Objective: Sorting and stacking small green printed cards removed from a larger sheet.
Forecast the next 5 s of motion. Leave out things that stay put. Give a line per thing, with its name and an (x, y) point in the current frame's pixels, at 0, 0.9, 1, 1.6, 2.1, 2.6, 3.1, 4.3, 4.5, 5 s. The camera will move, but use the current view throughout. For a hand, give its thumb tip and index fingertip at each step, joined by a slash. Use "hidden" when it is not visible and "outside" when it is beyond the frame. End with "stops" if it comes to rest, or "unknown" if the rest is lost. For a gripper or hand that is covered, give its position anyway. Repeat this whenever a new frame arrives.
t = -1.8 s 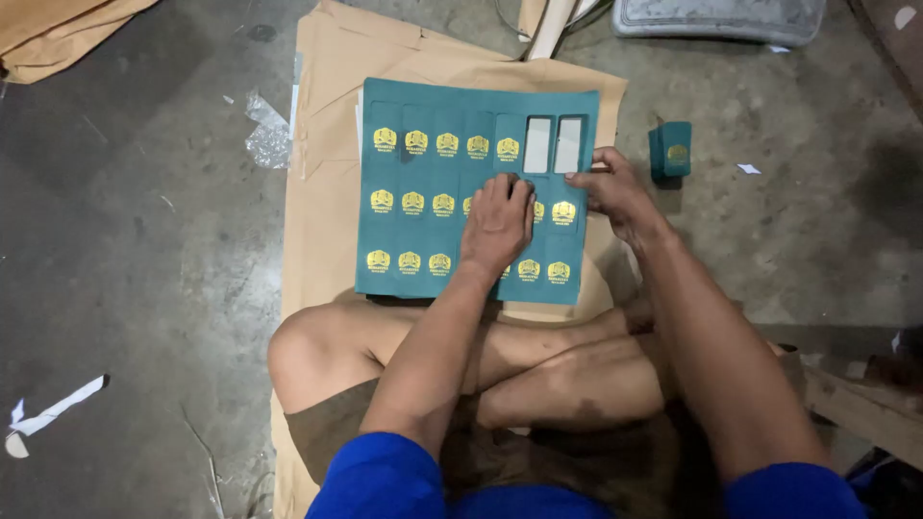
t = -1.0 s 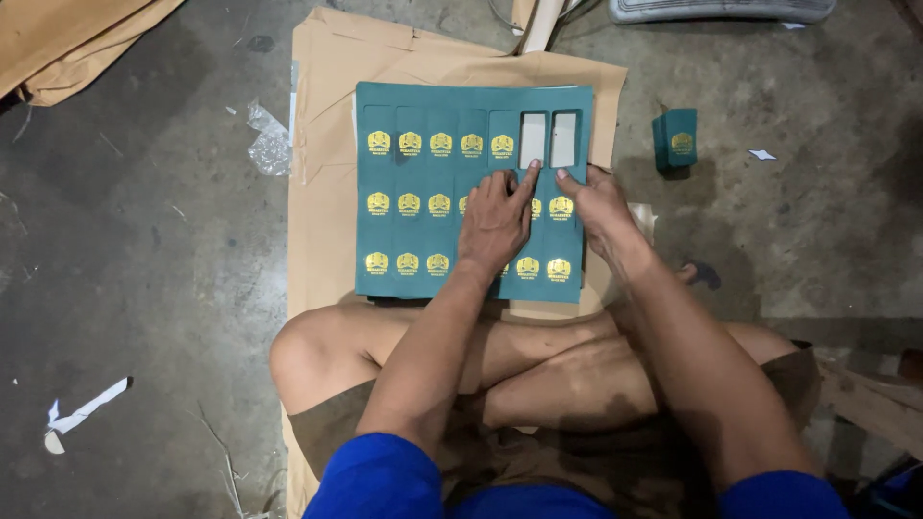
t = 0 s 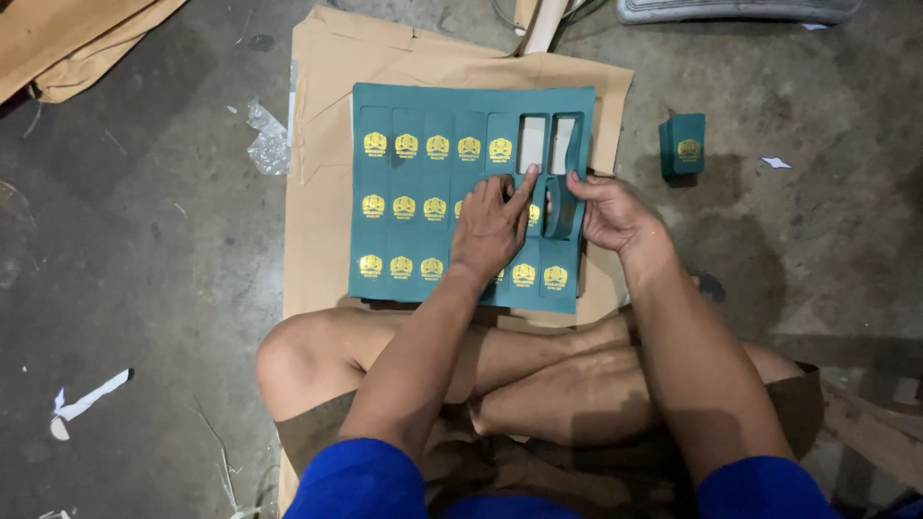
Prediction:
stack of green die-cut card sheets: (470, 196) (468, 243) (471, 244) (480, 238) (465, 238) (455, 223) (477, 244) stops
thick bunch of small green cards: (562, 206) (558, 241) (561, 244) (574, 244) (561, 245) (546, 233) (553, 228) (537, 466) (534, 469) (537, 474)
left hand: (524, 206)/(536, 167) (576, 225)/(522, 207) (575, 226)/(521, 206) (580, 216)/(547, 209) (570, 218)/(540, 208) (554, 209)/(533, 203) (548, 187)/(543, 177) (535, 404)/(521, 346) (532, 408)/(519, 348) (532, 418)/(524, 352)
right hand: (572, 175)/(557, 174) (555, 187)/(552, 194) (556, 190)/(555, 202) (576, 183)/(568, 198) (564, 182)/(558, 196) (560, 174)/(558, 189) (561, 240)/(577, 178) (533, 429)/(550, 398) (527, 435)/(541, 398) (549, 432)/(545, 399)

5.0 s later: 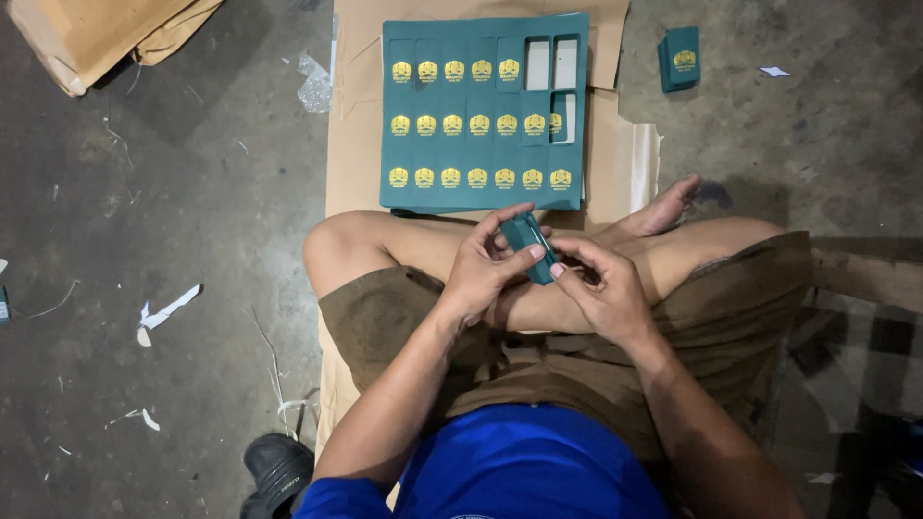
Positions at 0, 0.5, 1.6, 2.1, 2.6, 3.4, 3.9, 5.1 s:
thick bunch of small green cards: (529, 247) (538, 248) (527, 265) (527, 265) (527, 266) (531, 261) (533, 257) (541, 267)
left hand: (537, 250)/(530, 205) (532, 254)/(532, 209) (515, 267)/(539, 211) (522, 265)/(543, 216) (524, 263)/(547, 222) (538, 255)/(548, 218) (536, 248)/(541, 210) (545, 263)/(548, 226)
right hand: (555, 271)/(550, 244) (564, 267)/(558, 241) (552, 292)/(555, 252) (550, 296)/(554, 254) (551, 292)/(551, 257) (552, 290)/(556, 249) (563, 276)/(559, 260) (555, 293)/(556, 270)

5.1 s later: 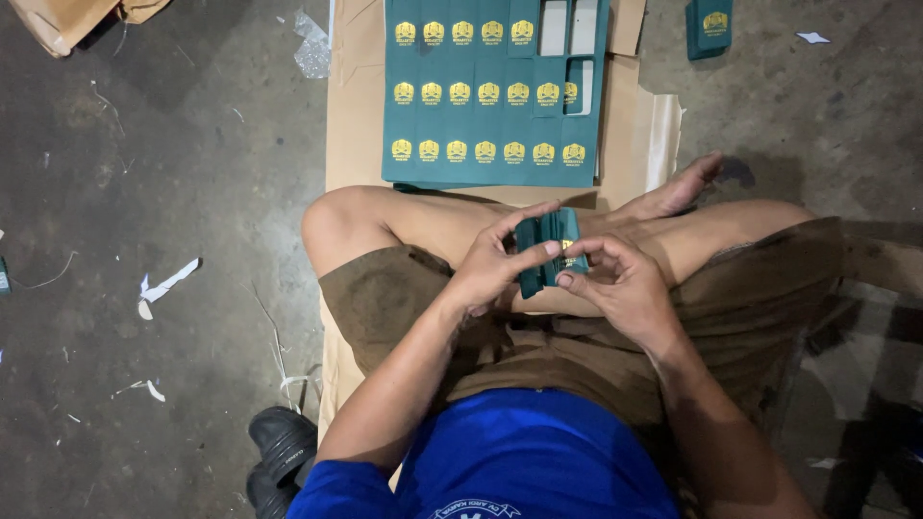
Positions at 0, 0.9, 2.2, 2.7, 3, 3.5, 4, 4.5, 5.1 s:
thick bunch of small green cards: (549, 251) (552, 248) (551, 253) (558, 255) (557, 259) (554, 259) (545, 254) (541, 278) (552, 266)
left hand: (555, 248)/(558, 207) (555, 256)/(564, 206) (531, 265)/(562, 214) (544, 243)/(562, 214) (544, 230)/(566, 217) (542, 241)/(561, 219) (542, 236)/(555, 219) (544, 231)/(564, 234) (555, 247)/(570, 233)
right hand: (564, 278)/(566, 254) (560, 281)/(571, 247) (575, 266)/(576, 257) (561, 261)/(580, 267) (561, 266)/(573, 265) (596, 260)/(586, 265) (606, 250)/(588, 240) (575, 280)/(537, 270) (600, 236)/(607, 209)

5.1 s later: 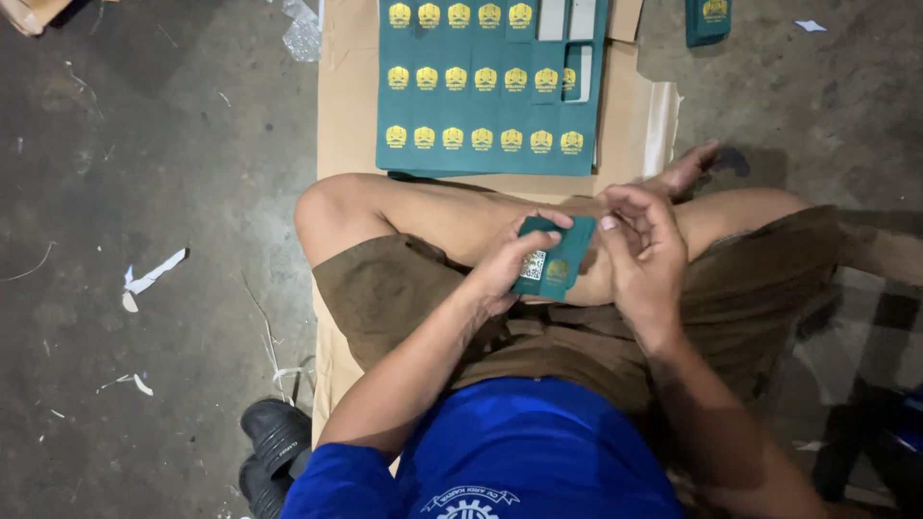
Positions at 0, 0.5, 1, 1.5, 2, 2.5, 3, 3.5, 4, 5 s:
thick bunch of small green cards: (551, 257) (538, 248) (537, 249) (542, 247) (527, 241) (512, 225) (550, 102) (533, 89) hidden hidden
left hand: (554, 237)/(569, 224) (524, 200)/(549, 207) (541, 225)/(549, 204) (538, 227)/(553, 205) (528, 201)/(541, 186) (527, 181)/(533, 193) (534, 118)/(553, 69) (537, 113)/(545, 75) (539, 112)/(542, 87) (538, 113)/(541, 91)
right hand: (601, 226)/(609, 199) (544, 277)/(560, 228) (532, 288)/(559, 234) (567, 270)/(577, 234) (541, 299)/(543, 240) (561, 221)/(557, 195) (581, 86)/(603, 63) (572, 102)/(577, 77) (578, 97)/(592, 95) (566, 102)/(587, 96)

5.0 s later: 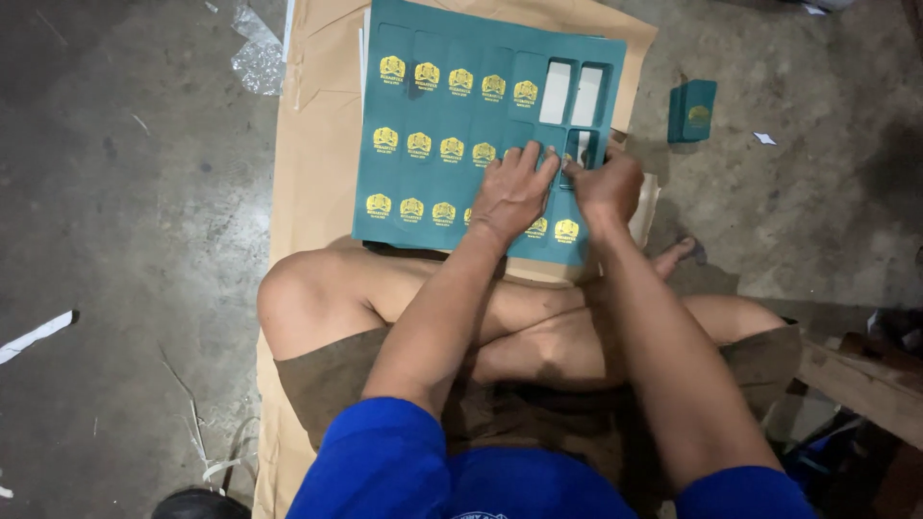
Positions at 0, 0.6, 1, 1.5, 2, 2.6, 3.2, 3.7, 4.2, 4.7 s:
thick bunch of small green cards: hidden hidden hidden hidden hidden hidden (629, 279) (595, 333) (617, 369) (600, 363)
a few small green cards: (575, 156) (577, 160) (580, 163) (581, 165) (599, 165) (648, 158) (676, 295) hidden hidden hidden
left hand: (543, 176)/(551, 154) (546, 181)/(552, 159) (544, 188)/(553, 163) (545, 188)/(553, 161) (548, 188)/(554, 162) (549, 180)/(548, 156) (633, 236)/(646, 217) (597, 290)/(590, 270) (621, 317)/(630, 316) (578, 330)/(592, 369)
right hand: (565, 162)/(586, 160) (568, 173)/(592, 167) (568, 174)/(587, 141) (571, 169)/(589, 142) (585, 161)/(619, 135) (665, 148)/(668, 147) (676, 263)/(697, 245) (590, 371)/(644, 331) (640, 415)/(707, 370) (643, 361)/(615, 350)

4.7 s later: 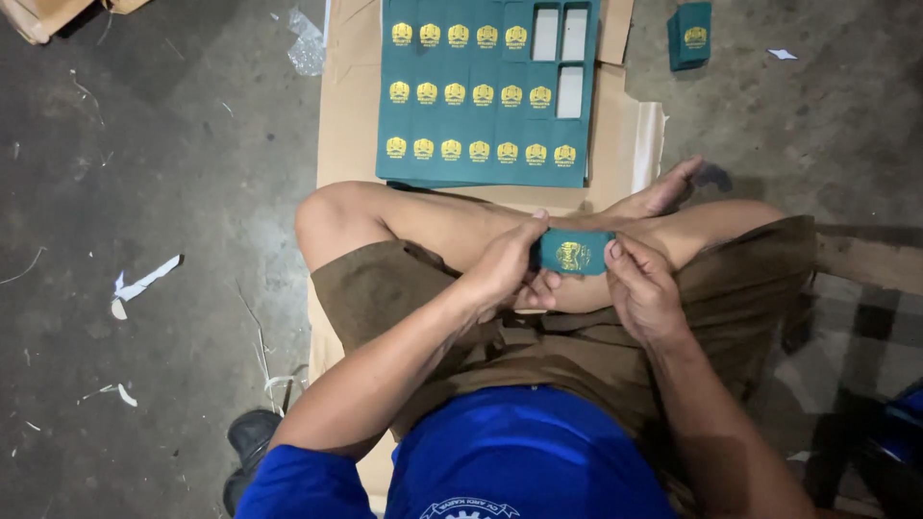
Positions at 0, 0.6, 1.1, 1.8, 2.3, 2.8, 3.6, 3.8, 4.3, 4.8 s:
thick bunch of small green cards: (573, 252) (575, 267) (569, 256) (548, 268) (553, 286) (544, 290) (539, 290) (552, 278) (556, 252) (564, 213)
left hand: (540, 214)/(568, 261) (547, 227)/(550, 267) (516, 228)/(528, 185) (522, 229)/(533, 246) (532, 243)/(545, 269) (537, 246)/(554, 269) (536, 245)/(557, 265) (555, 240)/(553, 243) (576, 288)/(559, 176) (565, 256)/(552, 140)
right hand: (614, 246)/(590, 244) (625, 256)/(592, 252) (587, 276)/(577, 256) (572, 284)/(561, 260) (604, 284)/(586, 272) (607, 289)/(587, 292) (613, 282)/(586, 284) (599, 281)/(565, 263) (562, 271)/(556, 256) (561, 226)/(569, 212)

